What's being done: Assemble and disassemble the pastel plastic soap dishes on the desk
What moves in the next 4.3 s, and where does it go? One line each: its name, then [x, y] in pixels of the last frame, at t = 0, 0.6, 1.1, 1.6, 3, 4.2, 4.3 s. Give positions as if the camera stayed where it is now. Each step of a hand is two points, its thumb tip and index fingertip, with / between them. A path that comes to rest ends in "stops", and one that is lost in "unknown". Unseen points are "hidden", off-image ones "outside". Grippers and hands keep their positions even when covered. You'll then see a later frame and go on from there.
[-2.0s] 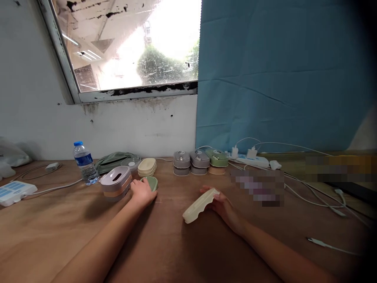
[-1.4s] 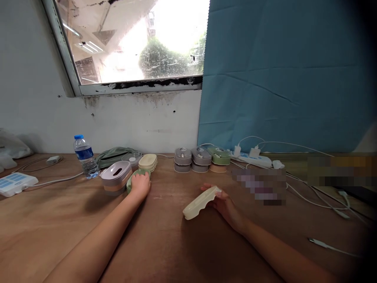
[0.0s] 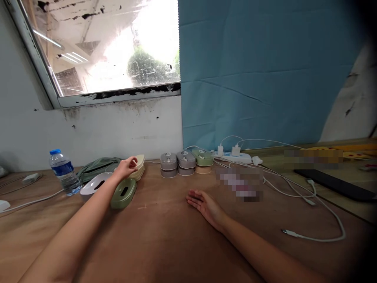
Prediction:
gray slotted soap dish shell: [168, 162] [168, 162] [168, 162] [170, 162] [170, 211] [173, 216] [173, 216]
clear soap dish lid: [168, 156] [168, 156] [168, 156] [169, 156] [170, 205] [181, 183] [183, 183]
left hand: [138, 169]/[137, 164] [133, 172]/[135, 167] [136, 171]/[137, 166] [177, 166]/[172, 155] [163, 233]/[161, 196] [168, 167]/[175, 176] [175, 165]/[178, 171]
right hand: [195, 192]/[194, 192] [195, 193]/[196, 195] [196, 193]/[197, 195] [196, 193]/[196, 196] [184, 213]/[181, 192] [197, 186]/[195, 179] [197, 186]/[195, 182]

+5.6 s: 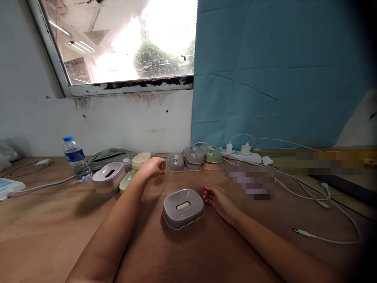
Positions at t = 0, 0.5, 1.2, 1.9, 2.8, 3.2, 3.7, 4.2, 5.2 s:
gray slotted soap dish shell: [183, 208] [183, 208] [183, 208] [182, 202] [188, 196] [184, 191] [174, 181] [137, 176] [138, 179]
cream wavy soap dish tray: [183, 207] [183, 207] [183, 207] [183, 206] [190, 203] [195, 199] [194, 203] stops
left hand: [164, 173]/[164, 171] [166, 175]/[165, 174] [166, 175]/[168, 167] [185, 214]/[186, 186] [189, 205]/[191, 173] [185, 194]/[189, 175] [182, 186]/[171, 171] [147, 176]/[134, 165] [145, 179]/[136, 169]
right hand: [205, 187]/[203, 187] [204, 188]/[203, 188] [204, 188]/[202, 188] [202, 190]/[201, 190] [207, 187]/[209, 182] stops

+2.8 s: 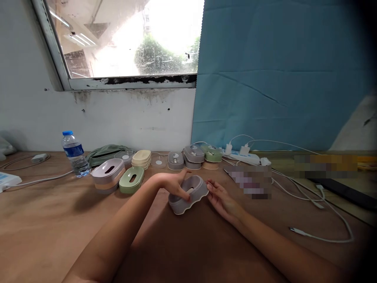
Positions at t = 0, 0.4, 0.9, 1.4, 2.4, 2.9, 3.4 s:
gray slotted soap dish shell: [188, 194] [184, 189] [174, 179] [137, 173] [138, 176] [136, 177] [136, 179]
left hand: [190, 202]/[192, 171] [186, 191]/[189, 173] [182, 184]/[172, 169] [147, 173]/[134, 162] [145, 176]/[136, 166] [144, 177]/[139, 170] [147, 177]/[137, 167]

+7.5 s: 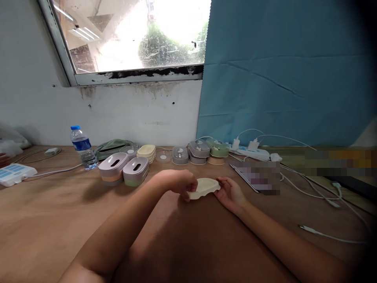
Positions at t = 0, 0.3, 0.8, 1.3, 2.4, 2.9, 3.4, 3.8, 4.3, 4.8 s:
cream wavy soap dish tray: [202, 188] [181, 154] [149, 146] [149, 148] [146, 149] stops
gray slotted soap dish shell: [180, 156] [180, 156] [180, 156] [180, 156] [180, 156] [183, 159] [192, 195] [190, 199] [190, 209] [190, 209]
clear soap dish lid: [180, 151] [180, 151] [180, 151] [180, 151] [180, 151] [182, 153] [192, 189] [190, 192] [186, 188] [172, 182]
cream wavy soap dish tray: hidden hidden hidden hidden hidden hidden [192, 196] [190, 199] [190, 207] [190, 207]
left hand: [188, 201]/[191, 194] [170, 167]/[172, 161] [150, 152]/[149, 149] [148, 155]/[149, 153] [171, 155]/[170, 147] [186, 171]/[186, 159] [190, 215]/[189, 195] [187, 212]/[181, 195] [181, 192]/[174, 186] [166, 174]/[163, 173]
right hand: [218, 179]/[220, 177] [215, 179]/[216, 178] [212, 181]/[215, 180] stops

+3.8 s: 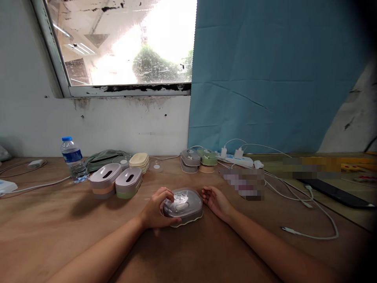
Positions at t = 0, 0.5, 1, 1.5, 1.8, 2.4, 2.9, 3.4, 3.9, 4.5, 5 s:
gray slotted soap dish shell: [183, 208] [183, 218] [183, 218] [183, 218] [183, 218] [183, 218] [183, 218] [183, 218] [183, 218] [184, 215] [180, 207]
clear soap dish lid: [183, 200] [179, 197] [166, 192] [170, 192] [171, 188] [156, 165] stops
cream wavy soap dish tray: [183, 208] [183, 216] stops
left hand: [180, 221]/[174, 204] [174, 201]/[167, 195] [159, 184]/[157, 182] [161, 204]/[167, 206] [167, 197]/[171, 197] [159, 169]/[161, 165] [151, 188]/[156, 182] [134, 189]/[136, 187] [170, 221]/[174, 216] [171, 231]/[181, 220] [169, 213]/[167, 198]

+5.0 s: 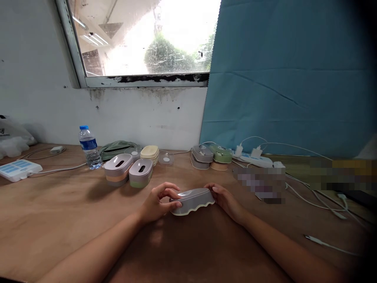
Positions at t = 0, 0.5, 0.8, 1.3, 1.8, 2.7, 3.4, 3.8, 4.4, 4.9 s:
gray slotted soap dish shell: [192, 201] [189, 195] [189, 195] [190, 197] [186, 188] [141, 165] stops
cream wavy soap dish tray: [194, 209] [190, 200] [190, 200] [192, 203] [194, 209] [196, 213] [196, 213] [199, 213] [168, 181] [161, 174]
left hand: [180, 207]/[178, 192] [175, 196]/[174, 188] [176, 196]/[175, 188] [180, 199]/[179, 190] [174, 190]/[173, 181] [145, 174]/[152, 170] [146, 171]/[146, 165] [192, 241]/[203, 228] [173, 193]/[175, 191] [165, 184]/[167, 182]
right hand: [211, 188]/[206, 189] [208, 193]/[200, 185] [208, 192]/[200, 185] [209, 192]/[200, 184] [211, 195]/[199, 182] [208, 194]/[200, 187] [208, 194]/[201, 187] [208, 198]/[200, 188] [208, 194]/[205, 187] [206, 195]/[201, 190]

